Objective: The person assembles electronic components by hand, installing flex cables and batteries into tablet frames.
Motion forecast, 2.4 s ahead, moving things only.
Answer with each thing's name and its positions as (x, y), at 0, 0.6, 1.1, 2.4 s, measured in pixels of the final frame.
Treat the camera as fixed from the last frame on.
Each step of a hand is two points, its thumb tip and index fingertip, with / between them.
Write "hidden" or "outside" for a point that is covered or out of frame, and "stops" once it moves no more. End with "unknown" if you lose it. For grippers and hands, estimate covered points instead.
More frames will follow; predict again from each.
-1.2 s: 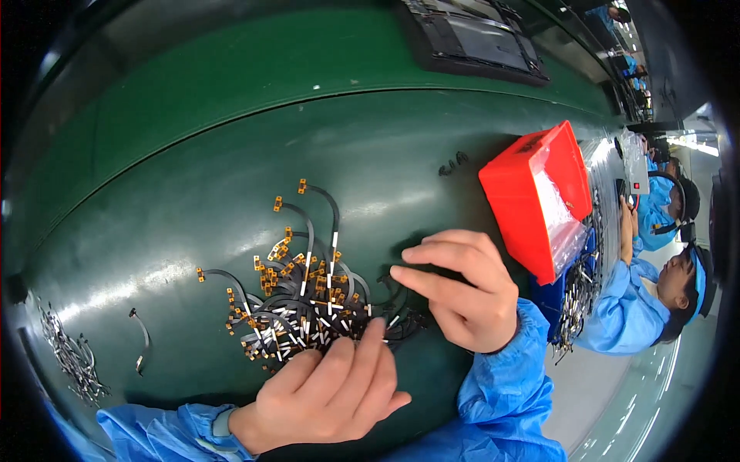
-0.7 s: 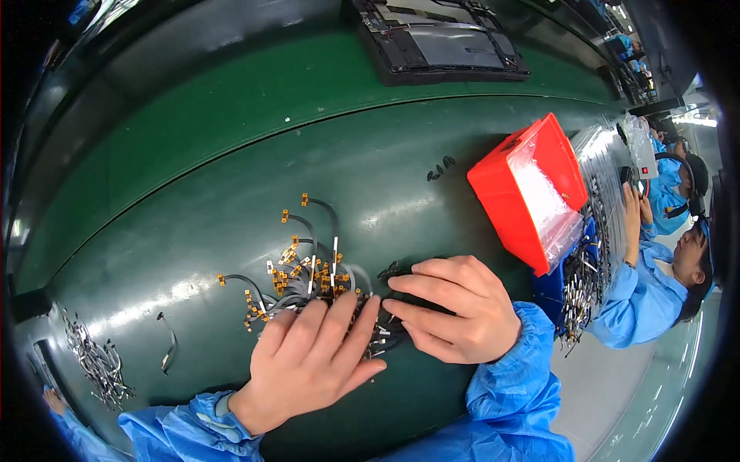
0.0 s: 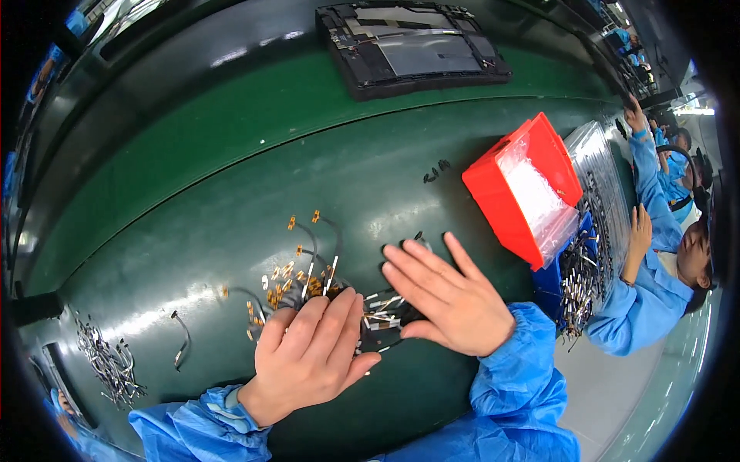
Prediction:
pile of flex cables with gold connectors: (306, 312) (318, 313) (325, 318) (284, 335)
small bunch of flex cables with black connectors: (405, 283) (409, 265) (406, 259) (431, 271)
left hand: (376, 351)/(353, 301) (381, 362)/(368, 318) (376, 352)/(354, 292) (312, 383)/(325, 336)
right hand: (402, 337)/(386, 271) (422, 322)/(405, 281) (430, 352)/(418, 308) (413, 322)/(402, 267)

